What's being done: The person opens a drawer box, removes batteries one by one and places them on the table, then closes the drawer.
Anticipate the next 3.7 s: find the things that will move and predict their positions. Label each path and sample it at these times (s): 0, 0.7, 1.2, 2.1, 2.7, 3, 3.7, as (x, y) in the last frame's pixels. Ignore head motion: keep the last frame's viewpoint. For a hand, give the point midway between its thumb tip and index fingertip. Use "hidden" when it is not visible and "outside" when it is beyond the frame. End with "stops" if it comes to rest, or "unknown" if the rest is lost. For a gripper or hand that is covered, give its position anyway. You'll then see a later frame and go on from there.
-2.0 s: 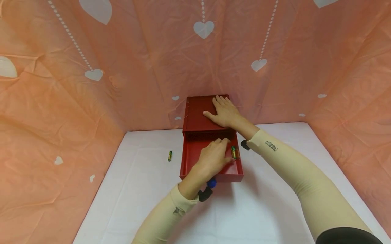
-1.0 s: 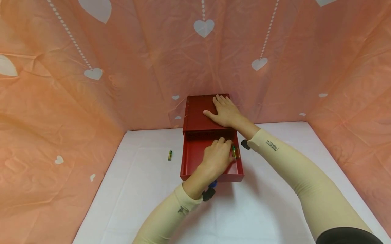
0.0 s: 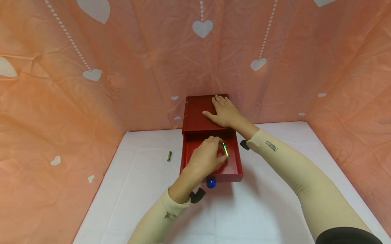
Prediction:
green and gold battery: (225, 150) (211, 143) (200, 138) (181, 135) (172, 138) (170, 140) (166, 147)
left hand: (223, 151) (209, 145) (197, 141) (178, 137) (169, 140) (167, 143) (164, 148)

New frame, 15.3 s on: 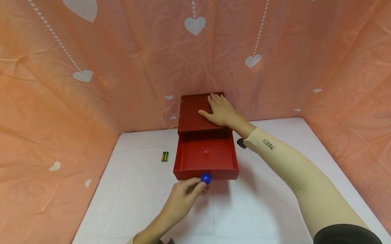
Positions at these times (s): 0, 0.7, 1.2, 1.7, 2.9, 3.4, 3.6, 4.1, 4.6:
red drawer with blue knob: (206, 155) (207, 151) (208, 147) (208, 144) (206, 140) (206, 138) (206, 138) (205, 136) (205, 135)
left hand: (206, 184) (207, 178) (208, 173) (208, 167) (207, 154) (206, 149) (205, 148) (205, 144) (204, 142)

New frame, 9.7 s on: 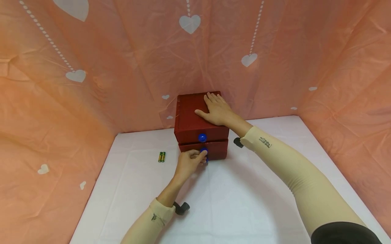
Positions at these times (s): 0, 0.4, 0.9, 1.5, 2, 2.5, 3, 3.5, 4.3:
red drawer with blue knob: (203, 147) (203, 149) (203, 150) (203, 152) (203, 153) (203, 154) (203, 155) (204, 158) (204, 159)
left hand: (204, 154) (204, 156) (204, 160) (203, 164) (204, 167) (204, 170) (204, 173) (204, 177) (204, 182)

